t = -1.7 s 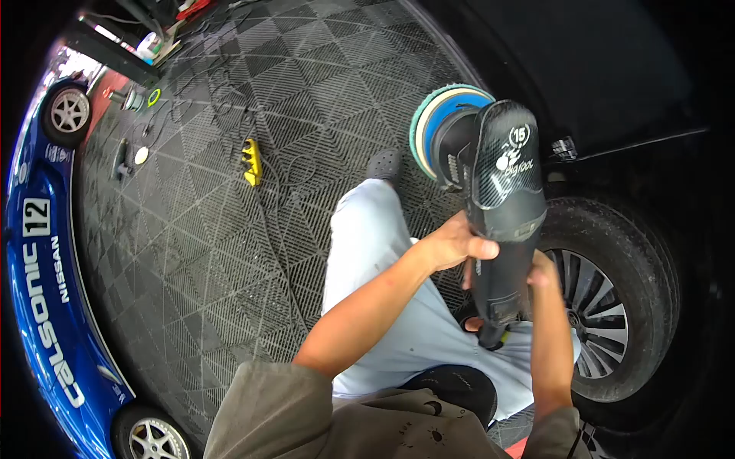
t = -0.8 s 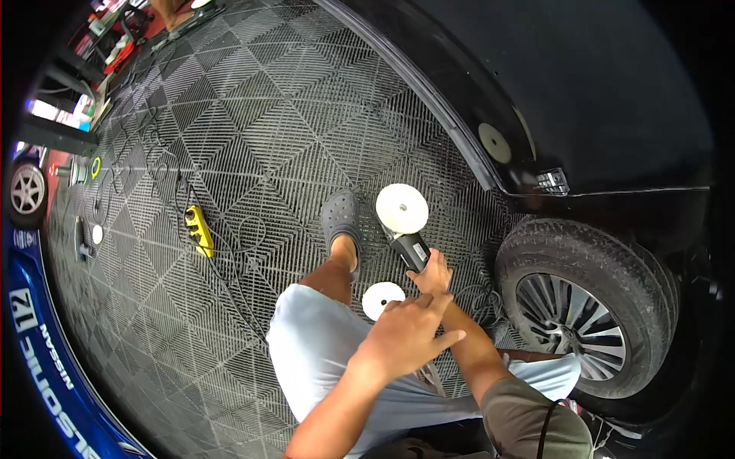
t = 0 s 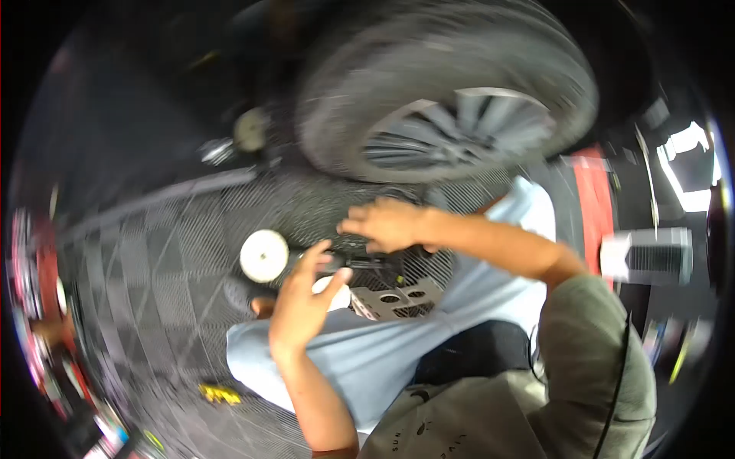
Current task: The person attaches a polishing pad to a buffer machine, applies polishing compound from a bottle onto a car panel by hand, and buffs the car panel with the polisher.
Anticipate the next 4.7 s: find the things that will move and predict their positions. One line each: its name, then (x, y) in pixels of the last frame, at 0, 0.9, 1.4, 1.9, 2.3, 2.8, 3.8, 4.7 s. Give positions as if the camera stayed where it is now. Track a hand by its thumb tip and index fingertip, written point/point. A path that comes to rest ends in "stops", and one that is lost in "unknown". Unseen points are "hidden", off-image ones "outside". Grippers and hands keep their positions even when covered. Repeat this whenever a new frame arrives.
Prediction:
blue polishing compound bottle: hidden (475, 313) (459, 315) (460, 318) (466, 336) (560, 296) outside outside
left hand: (347, 270)/(325, 242) (356, 312)/(345, 303) (362, 332)/(353, 322) (357, 329)/(347, 323) (359, 332)/(353, 321) (407, 293)/(397, 279) unknown
right hand: (370, 247)/(345, 227) (480, 348)/(491, 337) (440, 318)/(436, 310) (440, 319)/(436, 311) (470, 340)/(469, 315) (565, 318)/(578, 275) (446, 301)/(429, 284) (487, 364)/(462, 345)

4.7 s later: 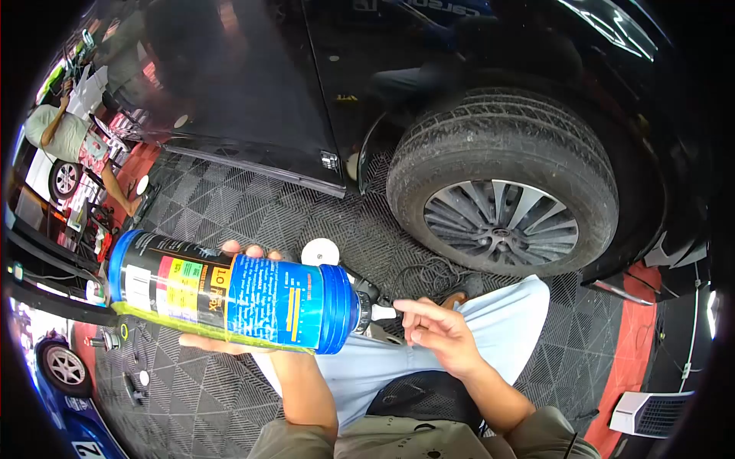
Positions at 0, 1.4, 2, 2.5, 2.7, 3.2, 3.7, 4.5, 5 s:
blue polishing compound bottle: (235, 294) (245, 266) (225, 273) (230, 275) (235, 272) (234, 265) (244, 253) (230, 263) (241, 251)
left hand: (181, 354)/(211, 244) (212, 276)/(237, 241) (203, 287)/(214, 250) (213, 280)/(217, 255) (233, 268)/(224, 252) (210, 275)/(217, 253) (212, 269)/(223, 246) (215, 287)/(217, 264) unknown
right hand: (411, 335)/(399, 303) (418, 229)/(402, 199) (319, 62)/(307, 21) (333, 93)/(325, 45) (352, 44)/outside (440, 25)/outside (499, 39)/outside (467, 256)/(459, 232) unknown

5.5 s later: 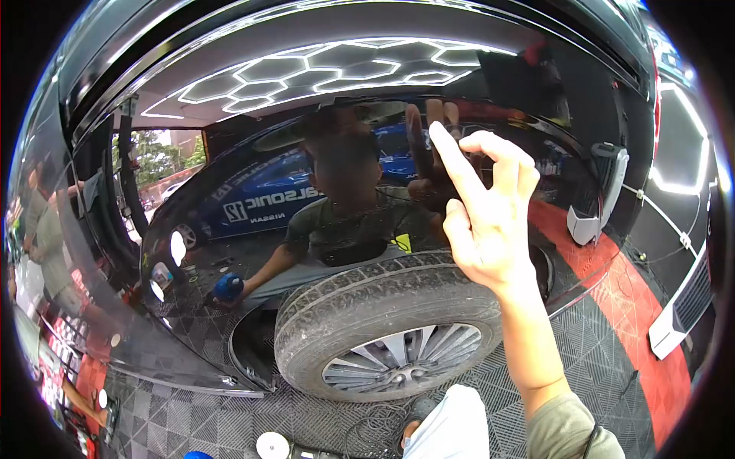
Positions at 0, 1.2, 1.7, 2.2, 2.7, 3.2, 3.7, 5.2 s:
blue polishing compound bottle: (196, 456) hidden hidden outside outside outside hidden outside

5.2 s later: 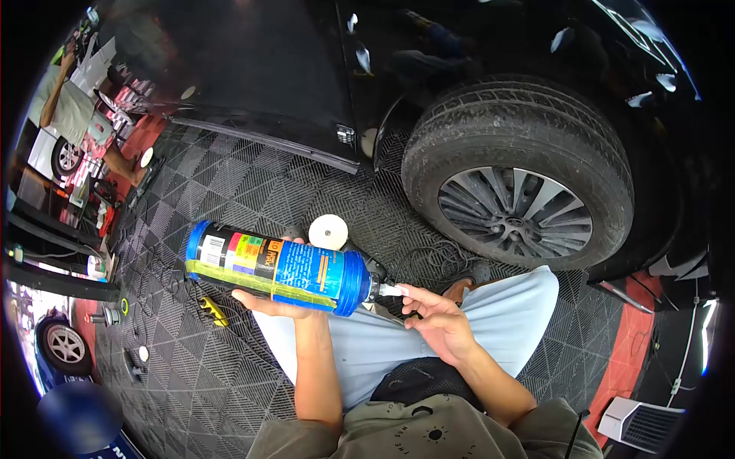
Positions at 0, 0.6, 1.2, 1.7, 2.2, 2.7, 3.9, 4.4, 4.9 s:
blue polishing compound bottle: (279, 269) (279, 274) (260, 247) (247, 254) (245, 258) stops
left hand: (230, 296)/(264, 232) (232, 297)/(248, 240) (216, 266)/(243, 223) (212, 265)/(244, 227) (215, 264)/(246, 231) (217, 263)/(246, 227) (221, 267)/(247, 228) (247, 261)/(239, 238) (220, 270)/(241, 230)
right hand: (418, 323)/(401, 287) (421, 324)/(398, 291) (426, 263)/(401, 227) (391, 126)/(375, 88) (449, 96)/(455, 51) (402, 91)/(415, 27) unknown

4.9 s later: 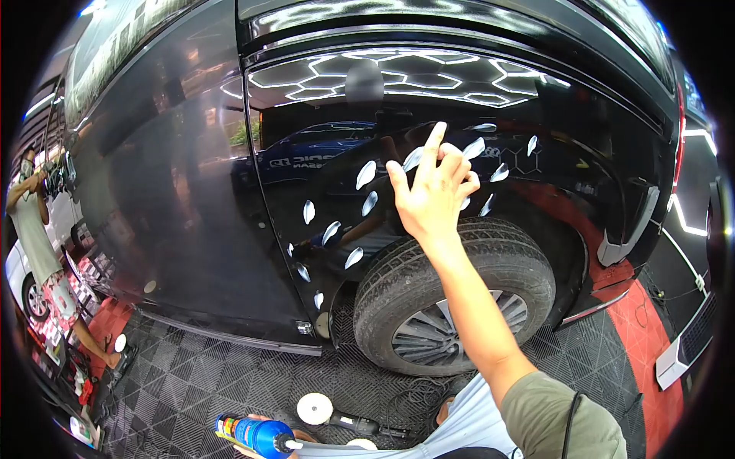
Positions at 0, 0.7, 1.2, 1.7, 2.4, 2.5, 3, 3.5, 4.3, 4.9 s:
blue polishing compound bottle: (255, 435) (254, 436) (245, 424) (252, 424) (246, 412) (243, 411) (240, 421) (244, 425) (259, 415) (258, 414)
left hand: (237, 443)/(245, 412) (232, 452)/(243, 422) (217, 453)/(232, 399) (226, 447)/(223, 411) (222, 423)/(235, 397) (220, 423)/(233, 397) (219, 430)/(229, 406) (248, 428)/(227, 422) (251, 425)/(238, 409) (234, 421)/(240, 404)
right hand: (391, 164)/(440, 124) (360, 400)/(346, 378) (375, 397)/(356, 406) (365, 389)/(334, 403) (291, 271)/(289, 231) (286, 266)/(282, 227) (329, 247)/(328, 205) (402, 260)/(411, 214) (434, 264)/(447, 213) (341, 317)/(337, 292)

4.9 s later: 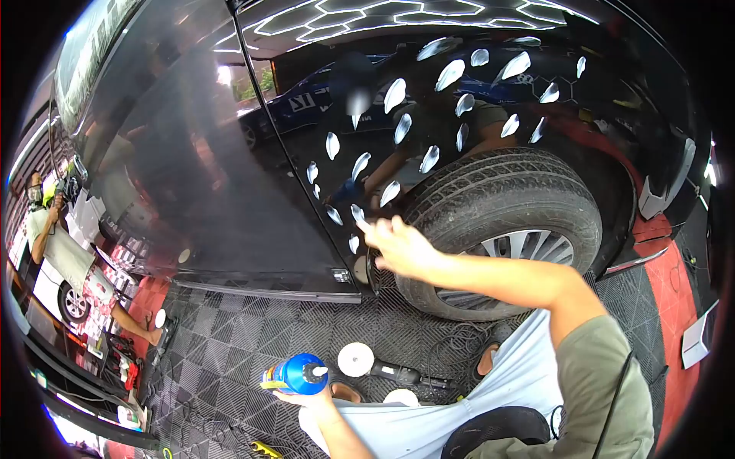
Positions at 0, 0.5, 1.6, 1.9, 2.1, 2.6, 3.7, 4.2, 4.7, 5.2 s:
blue polishing compound bottle: (295, 375) (300, 372) (569, 412) (571, 419) (571, 417) (571, 417) (571, 417) hidden hidden hidden
left hand: (270, 386)/(276, 366) (272, 380)/(281, 361) (421, 371)/(415, 362) (404, 393)/(394, 385) (411, 396)/(400, 388) (437, 385)/(426, 368) (432, 377)/(421, 357) (426, 372)/(413, 356) (468, 367)/(466, 350) (480, 357)/(473, 338)
right hand: (379, 263)/(372, 234) (397, 334)/(385, 294) (570, 419)/(584, 387) (566, 422)/(581, 391) (564, 394)/(580, 376) (519, 328)/(524, 304) (568, 145)/(588, 98) (500, 367)/(498, 343) (499, 358)/(498, 335) (494, 359)/(496, 340)

